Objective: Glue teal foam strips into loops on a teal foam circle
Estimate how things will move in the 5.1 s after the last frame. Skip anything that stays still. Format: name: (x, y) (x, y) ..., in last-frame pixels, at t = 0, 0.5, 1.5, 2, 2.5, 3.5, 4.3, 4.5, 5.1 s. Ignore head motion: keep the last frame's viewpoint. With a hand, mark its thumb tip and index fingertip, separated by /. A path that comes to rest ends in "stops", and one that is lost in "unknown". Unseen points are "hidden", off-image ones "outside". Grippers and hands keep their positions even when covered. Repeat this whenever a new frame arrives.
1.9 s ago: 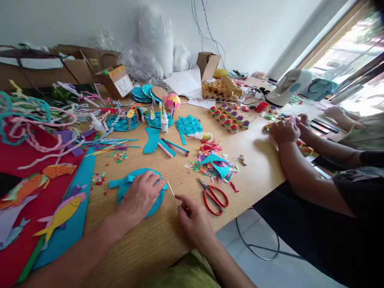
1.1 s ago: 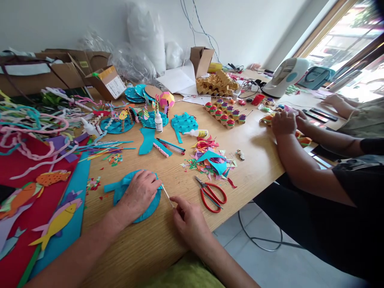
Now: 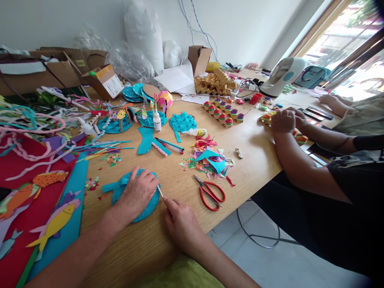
thin wooden stick: (163, 197) (164, 196) (163, 194) (163, 195) (164, 193) (161, 185) (160, 184) (162, 184) (164, 180)
left hand: (153, 187)/(156, 189) (153, 187)/(156, 189) (153, 187)/(156, 189) (153, 187)/(155, 189) (153, 186)/(155, 188) (138, 220)/(150, 214) stops
right hand: (168, 212)/(160, 201) (170, 213)/(160, 200) (169, 212)/(161, 199) (170, 211)/(160, 203) (169, 208)/(160, 199) (166, 195)/(160, 187) (166, 195)/(158, 188) (169, 192)/(160, 184) (168, 189)/(162, 181)

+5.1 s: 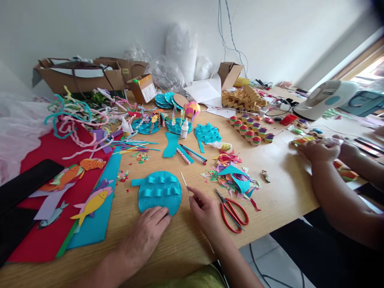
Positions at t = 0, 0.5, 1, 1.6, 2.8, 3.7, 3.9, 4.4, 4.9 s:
thin wooden stick: (187, 187) (181, 195) (164, 206) (148, 208) (149, 207) (161, 210) (164, 216) stops
left hand: (159, 220)/(172, 218) (134, 216)/(147, 209) (153, 225)/(163, 219) (138, 235)/(153, 227) (139, 235)/(155, 223) (130, 224)/(145, 215) (137, 235)/(155, 224) (143, 236)/(161, 225) (141, 236)/(159, 223)
right hand: (191, 197)/(185, 188) (187, 204)/(181, 197) (176, 219)/(166, 208) (158, 222)/(149, 212) (158, 223)/(150, 211) (173, 223)/(163, 213) (179, 230)/(169, 221) (175, 228)/(166, 221) (175, 228)/(166, 223)

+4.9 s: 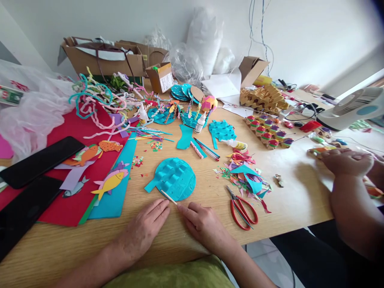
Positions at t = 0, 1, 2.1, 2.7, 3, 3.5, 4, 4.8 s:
thin wooden stick: (175, 202) (219, 194) (228, 203) stops
left hand: (154, 217)/(170, 209) (156, 220)/(174, 215) (189, 195)/(190, 198) (183, 201)/(188, 202) (182, 204)/(185, 205) (182, 205)/(185, 206) (183, 207)/(188, 206) (189, 184)/(202, 188)
right hand: (186, 216)/(177, 210) (221, 203)/(215, 195) (219, 154)/(217, 154) (202, 150)/(202, 151) (198, 149)/(202, 150) (212, 140)/(208, 139) (210, 142)/(207, 145) (213, 141)/(208, 144)

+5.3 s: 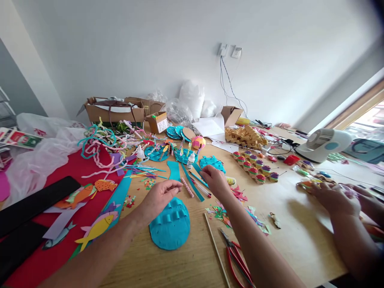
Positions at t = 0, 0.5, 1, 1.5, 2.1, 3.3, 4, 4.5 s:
long teal foam strip: (199, 170) (186, 175) (168, 159) (157, 167) (172, 225) (189, 233) (182, 227) (190, 230)
narrow teal foam strip: hidden (201, 196) (190, 166) (195, 178) (197, 182) stops
left hand: (182, 190)/(186, 187) (186, 169)/(188, 171) (175, 156)/(175, 161) (169, 167)/(170, 168) (158, 218)/(157, 212) (145, 248)/(151, 244) (146, 247)/(159, 244) (152, 245)/(160, 246)
right hand: (201, 172)/(201, 175) (195, 186)/(202, 191) (201, 175)/(206, 183) (198, 176)/(197, 176) (200, 226)/(196, 220) (180, 238)/(176, 238) (179, 232)/(171, 232) (189, 235)/(187, 231)

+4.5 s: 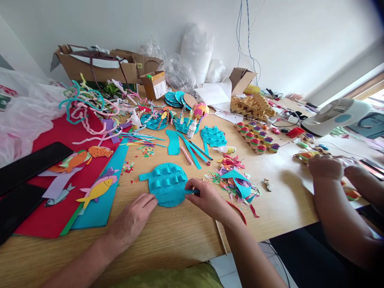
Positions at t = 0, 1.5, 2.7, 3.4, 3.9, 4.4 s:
long teal foam strip: (188, 192) (172, 192) (165, 203) (154, 212) (151, 225) (149, 238)
white glue bottle with dark label: (192, 128) (192, 128) (192, 128) (192, 128) (193, 128) (197, 136)
left hand: (152, 204)/(160, 205) (152, 201)/(160, 201) (156, 206)/(157, 195) (150, 213)/(160, 203) unknown
right hand: (188, 196)/(186, 192) (182, 191)/(183, 188) (176, 203)/(173, 206) (158, 216)/(155, 207) (189, 136)/(193, 134) (190, 147)/(194, 144)

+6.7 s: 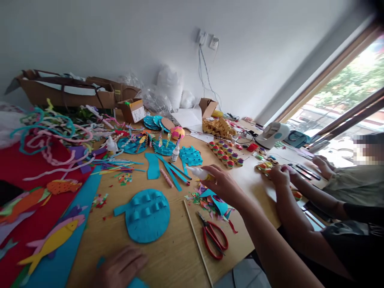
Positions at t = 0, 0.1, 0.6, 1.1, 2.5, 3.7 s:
glue bottle with yellow label: (201, 174) (193, 190) (166, 218) (149, 223) (140, 226) (141, 222)
right hand: (203, 180)/(199, 170) (194, 198)/(189, 186) (163, 226)/(170, 212) (143, 235)/(148, 217) (133, 233)/(140, 228) (132, 232)/(139, 220)

